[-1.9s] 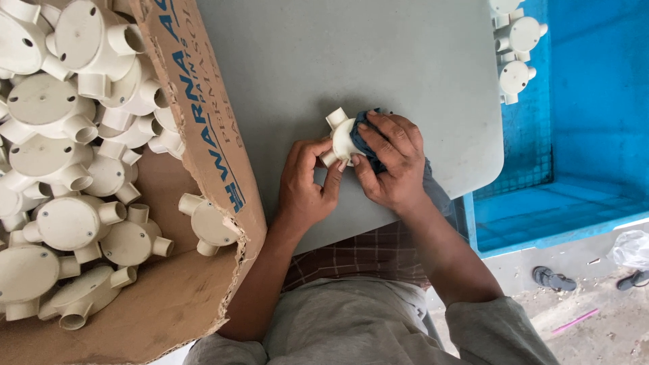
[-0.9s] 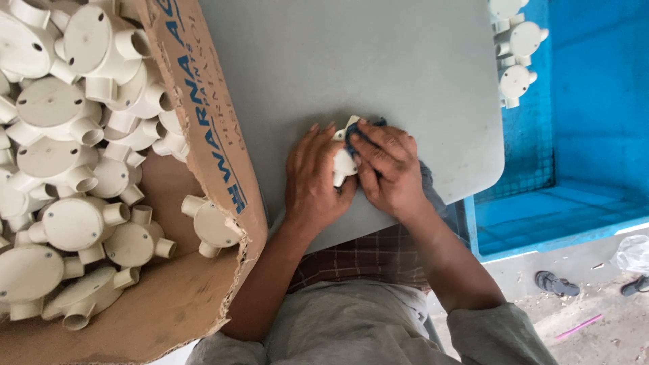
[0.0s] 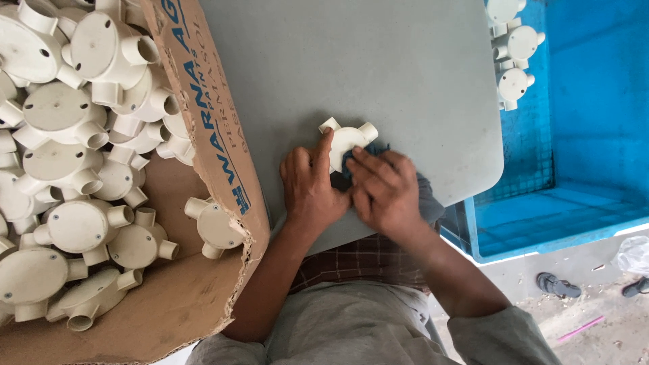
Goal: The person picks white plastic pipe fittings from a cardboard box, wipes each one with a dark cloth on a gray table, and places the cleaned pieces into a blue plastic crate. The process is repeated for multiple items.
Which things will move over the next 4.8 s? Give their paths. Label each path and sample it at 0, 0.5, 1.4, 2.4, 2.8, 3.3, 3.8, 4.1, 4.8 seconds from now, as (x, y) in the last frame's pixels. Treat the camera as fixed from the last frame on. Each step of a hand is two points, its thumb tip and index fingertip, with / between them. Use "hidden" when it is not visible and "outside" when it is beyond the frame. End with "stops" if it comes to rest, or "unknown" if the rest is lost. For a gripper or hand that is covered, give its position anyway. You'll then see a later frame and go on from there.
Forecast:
white plastic four-way pipe fitting: (346, 147) (347, 152) (345, 153) (351, 155) (348, 153) (347, 152) (349, 164) (347, 161) (341, 156)
dark blue cloth: (365, 158) (369, 134) (372, 149) (384, 157) (394, 155) (389, 162) (382, 145) (388, 140) (378, 145)
left hand: (366, 177)/(328, 132) (360, 174)/(347, 133) (365, 175)/(331, 133) (366, 174)/(341, 133) (357, 173)/(339, 131) (347, 174)/(342, 131) (375, 189)/(349, 141) (366, 192)/(352, 141) (369, 190)/(357, 142)
right hand: (355, 180)/(347, 161) (363, 145)/(356, 130) (358, 177)/(351, 163) (375, 171)/(371, 159) (389, 176)/(385, 164) (380, 171)/(380, 155) (379, 153)/(373, 146) (384, 146)/(380, 139) (373, 159)/(365, 150)

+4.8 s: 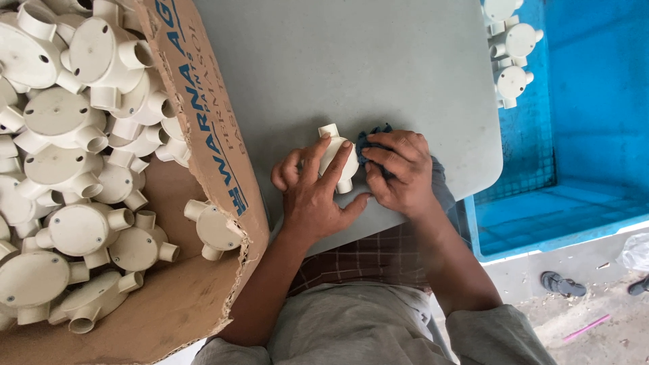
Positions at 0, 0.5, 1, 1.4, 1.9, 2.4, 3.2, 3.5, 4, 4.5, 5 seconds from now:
white plastic four-way pipe fitting: (337, 159) (335, 161) (334, 160) (334, 159) (332, 153) (331, 151) (335, 154) (334, 153) (337, 154) (329, 153) (411, 171)
dark blue cloth: (373, 147) (370, 158) (372, 149) (369, 152) (368, 149) (369, 165) (371, 151) (370, 153) (371, 153) (381, 158) (428, 191)
left hand: (365, 193)/(352, 145) (348, 182)/(356, 155) (358, 183)/(353, 167) (356, 183)/(352, 170) (342, 177)/(346, 171) (359, 184)/(349, 162) (344, 186)/(361, 168) (342, 187)/(361, 169) (349, 186)/(360, 162) (346, 180)/(331, 141) (424, 219)/(395, 147)
right hand: (368, 161)/(360, 153) (367, 164)/(367, 168) (366, 154)/(366, 149) (364, 156)/(363, 152) (361, 149)/(360, 146) (356, 172)/(359, 163) (371, 152)/(366, 145) (366, 155)/(359, 142) (367, 153)/(368, 141) (374, 158)/(376, 138) (432, 183)/(440, 153)

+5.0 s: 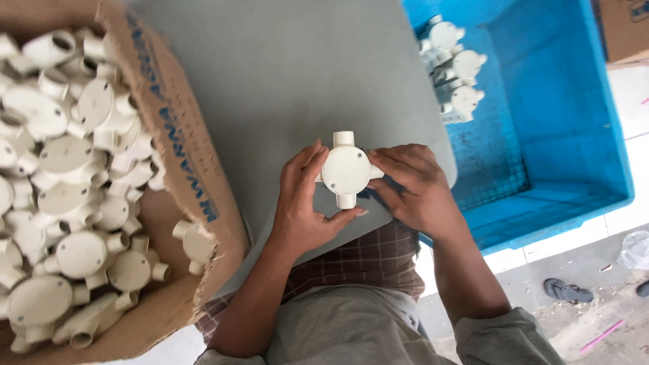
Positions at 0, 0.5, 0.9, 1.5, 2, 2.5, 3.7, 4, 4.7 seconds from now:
white plastic four-way pipe fitting: (346, 169) (478, 138) (558, 94) (533, 79) (520, 111) (482, 129) (464, 126) (466, 126) (489, 111)
left hand: (364, 211)/(325, 150) (480, 186)/(482, 105) (538, 124)/(582, 55) (518, 76)/(557, 44) (494, 124)/(526, 112) (469, 159)/(480, 142) (446, 157)/(454, 143) (447, 154)/(455, 142) (479, 156)/(471, 159)
right hand: (368, 180)/(364, 152) (494, 158)/(516, 128) (566, 118)/(600, 96) (531, 99)/(549, 90) (518, 130)/(532, 124) (479, 148)/(486, 144) (465, 142)/(475, 137) (466, 140)/(475, 135) (499, 118)/(502, 120)

